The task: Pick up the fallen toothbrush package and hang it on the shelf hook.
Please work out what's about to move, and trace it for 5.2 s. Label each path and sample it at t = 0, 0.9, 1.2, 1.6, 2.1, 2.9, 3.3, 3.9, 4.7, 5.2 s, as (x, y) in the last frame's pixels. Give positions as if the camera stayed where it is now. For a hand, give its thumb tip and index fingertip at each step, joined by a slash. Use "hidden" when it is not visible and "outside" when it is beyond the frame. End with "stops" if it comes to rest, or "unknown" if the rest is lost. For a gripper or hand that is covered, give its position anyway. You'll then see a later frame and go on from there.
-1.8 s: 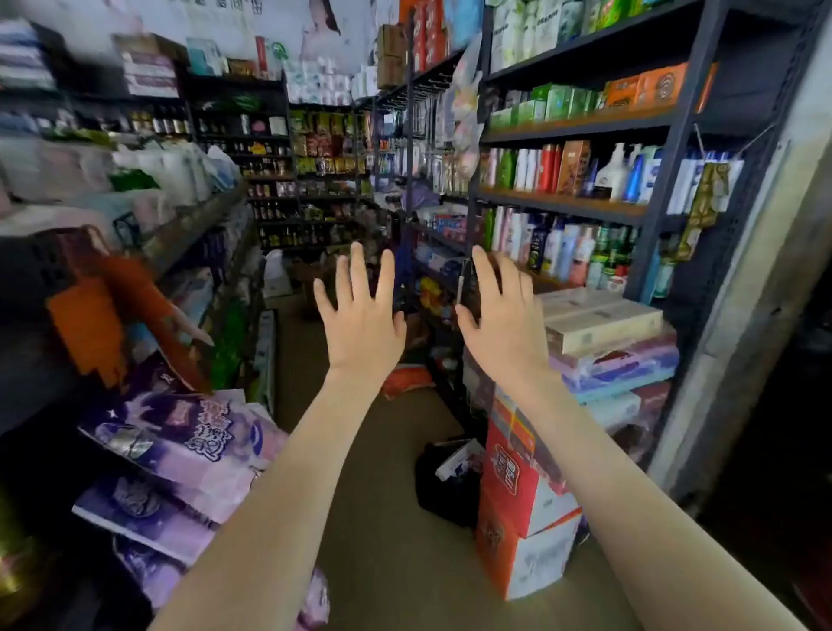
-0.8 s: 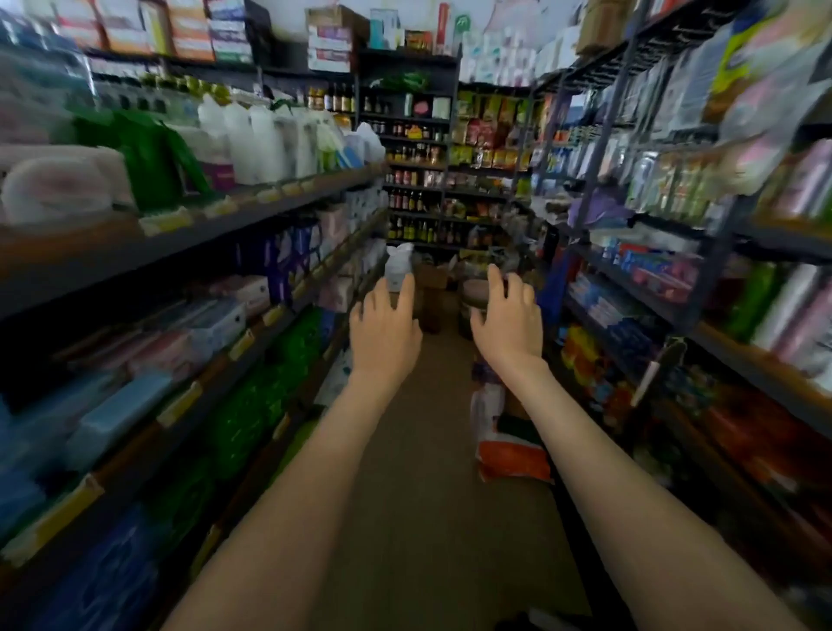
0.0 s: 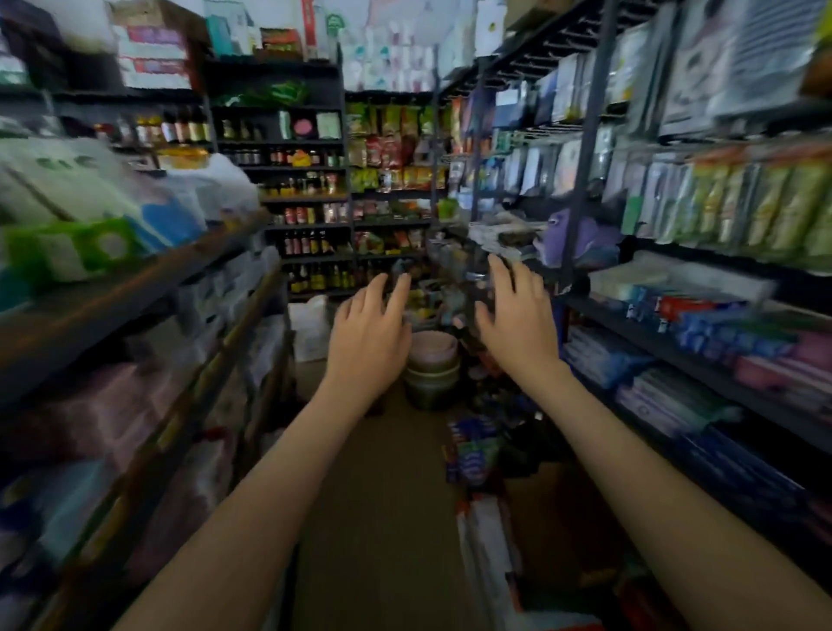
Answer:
pink and green toothbrush package: hidden (636, 194) (636, 194) (636, 194) (636, 194) (636, 194) (626, 184) (587, 206) (555, 194) (555, 194)
pale pink package with brown toothbrush: hidden hidden hidden hidden hidden hidden hidden (595, 179) (595, 179) (620, 176)
left hand: (404, 336)/(398, 289) (535, 237)/(539, 215) (581, 233)/(592, 212) (616, 237)/(627, 213) (576, 201)/(582, 182) (583, 198)/(586, 178) (582, 194)/(584, 171) (584, 185)/(582, 166) stops
right hand: (481, 299)/(497, 253) (570, 224)/(585, 205) (617, 223)/(640, 205) (648, 235)/(674, 216) (612, 207)/(630, 186) (617, 211)/(639, 190) (628, 208)/(645, 186) (613, 223)/(623, 204) (613, 213)/(620, 194) (629, 203)/(650, 180)

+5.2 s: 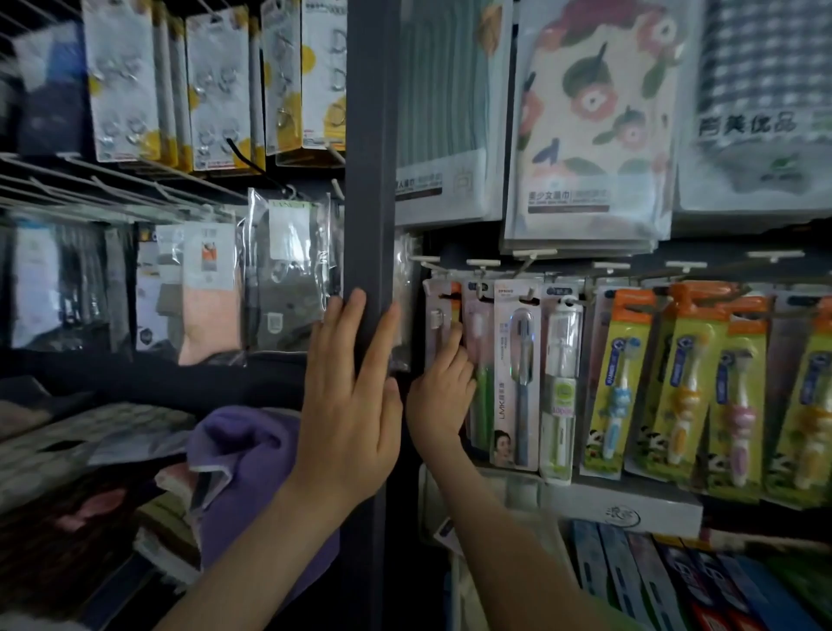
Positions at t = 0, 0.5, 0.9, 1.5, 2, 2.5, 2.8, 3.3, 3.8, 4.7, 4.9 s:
pale pink package with brown toothbrush: (439, 332) (441, 338) (434, 372) (541, 582) (523, 588) (515, 604) (530, 602) stops
yellow package with blue toothbrush: (619, 384) (619, 384) (619, 384) (619, 384) (619, 384) (619, 384) (619, 384) (617, 358) (510, 411) (435, 354) (435, 354)
white package with gray toothbrush: (517, 373) (517, 373) (517, 373) (517, 373) (517, 373) (517, 373) (517, 373) (517, 373) (517, 373) (514, 336) (516, 350)
left hand: (386, 366)/(385, 299) (384, 368)/(390, 306) (382, 369)/(393, 314) (383, 380)/(394, 316) (380, 377)/(400, 326) (377, 377)/(404, 327) (380, 386)/(411, 322) (409, 391)/(410, 340) (385, 391)/(390, 317) (382, 388)/(396, 336) (382, 389)/(395, 337)
right hand: (415, 377)/(458, 330) (428, 384)/(462, 324) (413, 386)/(450, 317) (536, 579)/(501, 507) (527, 586)/(497, 533) (523, 619)/(495, 562) (563, 483)/(563, 445) (597, 374)/(629, 357) (501, 436)/(516, 393) (488, 376)/(518, 339) (498, 371)/(543, 335)

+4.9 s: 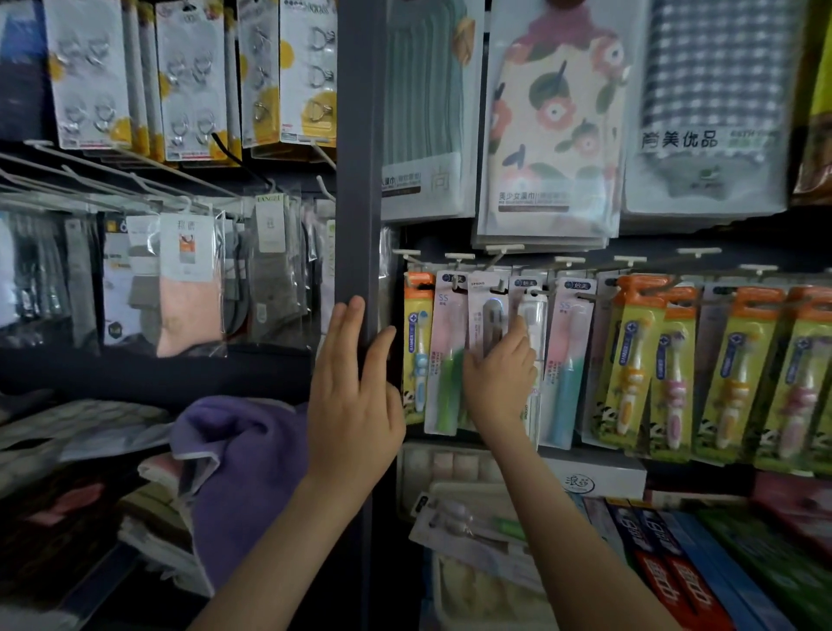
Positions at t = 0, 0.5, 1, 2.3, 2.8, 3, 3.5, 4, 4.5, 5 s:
white package with gray toothbrush: (487, 336) (482, 342) (498, 351) (509, 475) (528, 526) stops
pink and green toothbrush package: hidden hidden (488, 352) (488, 352) (488, 352) (488, 352) (494, 359) (529, 348) (560, 456) (665, 520)
pink and green toothbrush package: (446, 353) (446, 353) (446, 353) (446, 353) (446, 353) (446, 353) (453, 331) (443, 331) (458, 388) (601, 528)
left hand: (370, 371)/(381, 323) (374, 369)/(384, 327) (375, 368)/(384, 327) (415, 419)/(425, 383) (397, 407)/(406, 386) (452, 392)/(459, 368) (462, 350)/(422, 317) (456, 356)/(418, 330) (478, 411)/(432, 376) (580, 532)/(622, 477)
right hand: (472, 355)/(511, 322) (460, 337)/(523, 297) (483, 352)/(510, 290) (510, 496)/(490, 430) (484, 434)/(483, 402) (482, 358)/(498, 325) (470, 353)/(505, 319) (505, 351)/(515, 305) (550, 480)/(548, 416) (683, 567)/(672, 504)

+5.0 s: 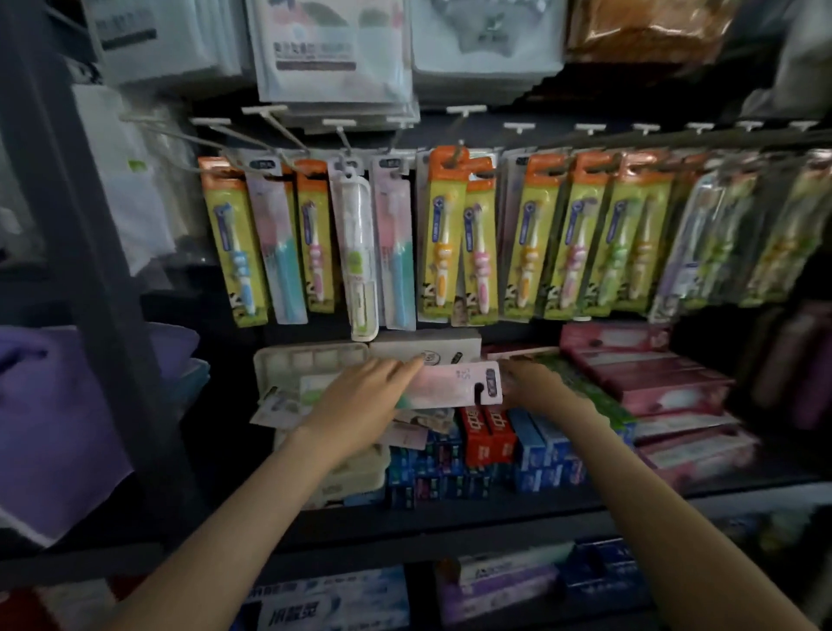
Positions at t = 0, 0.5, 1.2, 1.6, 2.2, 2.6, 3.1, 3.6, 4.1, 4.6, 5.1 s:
pink and green toothbrush package: (475, 372) (548, 401) (546, 400) (546, 400) (546, 400) (546, 400) hidden hidden hidden hidden hidden
pink and green toothbrush package: (403, 386) (481, 400) (493, 399) stops
pink and teal toothbrush package: (277, 241) (277, 241) (277, 241) (272, 232) (272, 241) (291, 248) (444, 377) (518, 381) (521, 388) stops
yellow package with orange toothbrush: (443, 234) (443, 234) (443, 234) (443, 234) (443, 234) (443, 234) (443, 234) (443, 234) (442, 227) (424, 232) (174, 237)
yellow package with pink toothbrush: (481, 243) (481, 243) (481, 243) (481, 243) (481, 243) (481, 243) (481, 243) (481, 243) (484, 225) (489, 244) (311, 251)
left hand: (391, 394)/(426, 342) (471, 392)/(508, 379) (204, 268)/(200, 236) (163, 283)/(170, 255) (170, 284)/(173, 255) (158, 277)/(164, 251) (310, 408)/(312, 361) (436, 378)/(434, 352) (451, 249)/(412, 218) (443, 244)/(416, 245) (209, 272)/(165, 240)
right hand: (492, 406)/(492, 360) (574, 374)/(562, 353) (351, 303)/(359, 256) (268, 276)/(295, 237) (261, 261)/(280, 238) (286, 279)/(297, 234) (448, 397)/(441, 352) (485, 356)/(487, 343) (488, 249)/(497, 221) (488, 261)/(488, 200) (333, 280)/(335, 208)

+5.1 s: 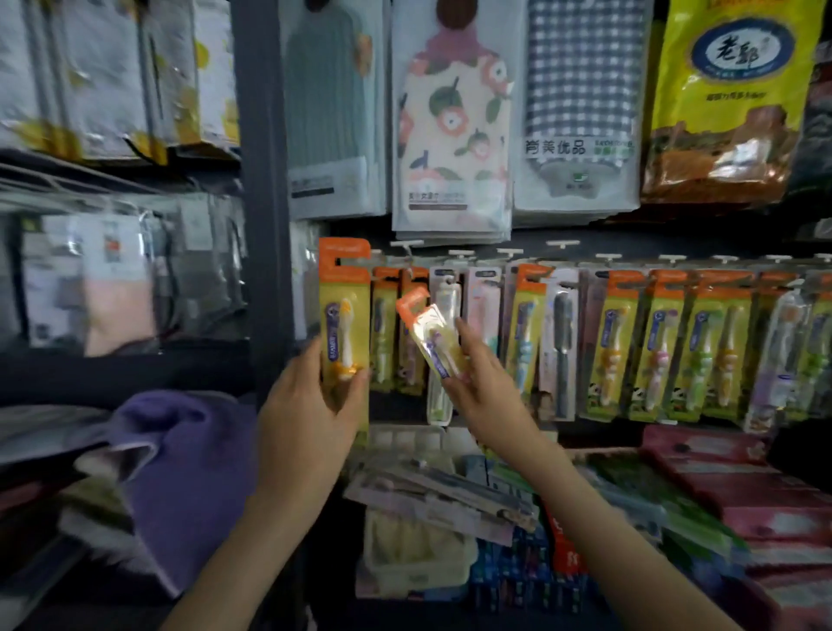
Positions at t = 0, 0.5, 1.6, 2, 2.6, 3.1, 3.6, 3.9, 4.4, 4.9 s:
yellow package with orange toothbrush: (345, 338) (252, 321) (387, 379) (377, 319) (382, 332) stops
yellow package with pink toothbrush: (445, 354) (376, 319) (253, 322) (253, 322) hidden hidden hidden hidden hidden hidden
yellow package with blue toothbrush: (525, 332) (525, 332) (525, 332) (525, 332) (525, 332) (534, 325) (542, 330) (538, 350) (352, 343) (314, 338)
yellow package with orange toothbrush: (612, 345) (612, 345) (612, 345) (612, 345) (612, 345) (616, 339) (606, 339) (594, 361) (423, 345) (420, 340)
left hand: (368, 367)/(334, 339) (269, 338)/(243, 306) (366, 391)/(344, 347) (322, 344)/(320, 294) (356, 364)/(355, 316) (538, 352)/(517, 309) (543, 342)/(520, 342) (535, 365)/(497, 348) (377, 370)/(338, 340) (360, 371)/(323, 342)
right hand: (446, 374)/(454, 315) (393, 353)/(393, 292) (365, 354)/(380, 327) (371, 312)/(392, 263) (395, 321)/(413, 302) (613, 355)/(649, 335) (609, 350)/(615, 318) (604, 373)/(606, 336) (433, 361)/(440, 310) (422, 339)/(440, 301)

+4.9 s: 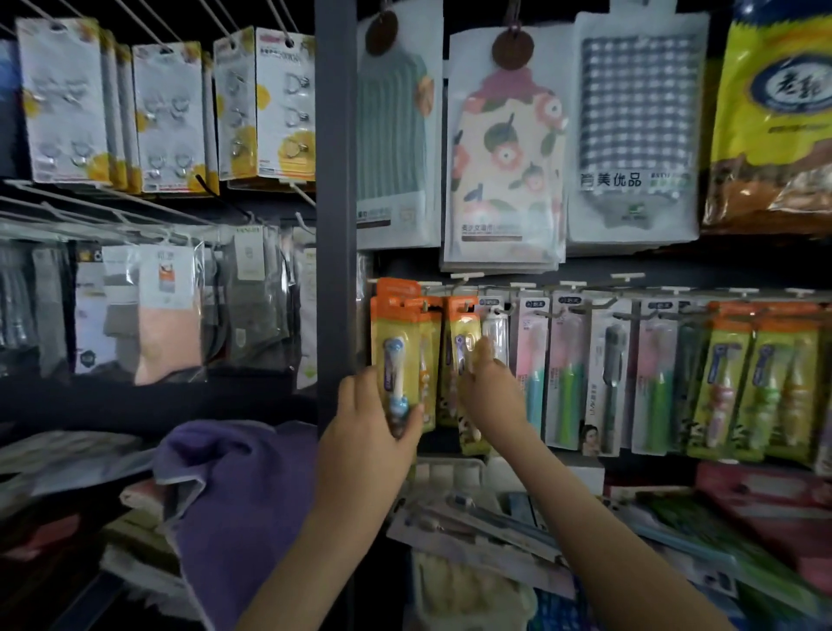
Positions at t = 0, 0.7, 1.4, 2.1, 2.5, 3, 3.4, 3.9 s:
yellow package with blue toothbrush: (397, 377) (449, 405) (426, 368) (425, 336) stops
left hand: (421, 406)/(381, 375) (400, 383)/(381, 333) (373, 362)/(364, 314) (374, 360)/(365, 315) (375, 360)/(365, 316) stops
right hand: (470, 370)/(488, 331) (430, 389)/(432, 351) (427, 349)/(441, 339) (400, 362)/(425, 314) (406, 381)/(399, 335) (405, 360)/(415, 333) (365, 375)/(359, 334) (370, 352)/(368, 309)

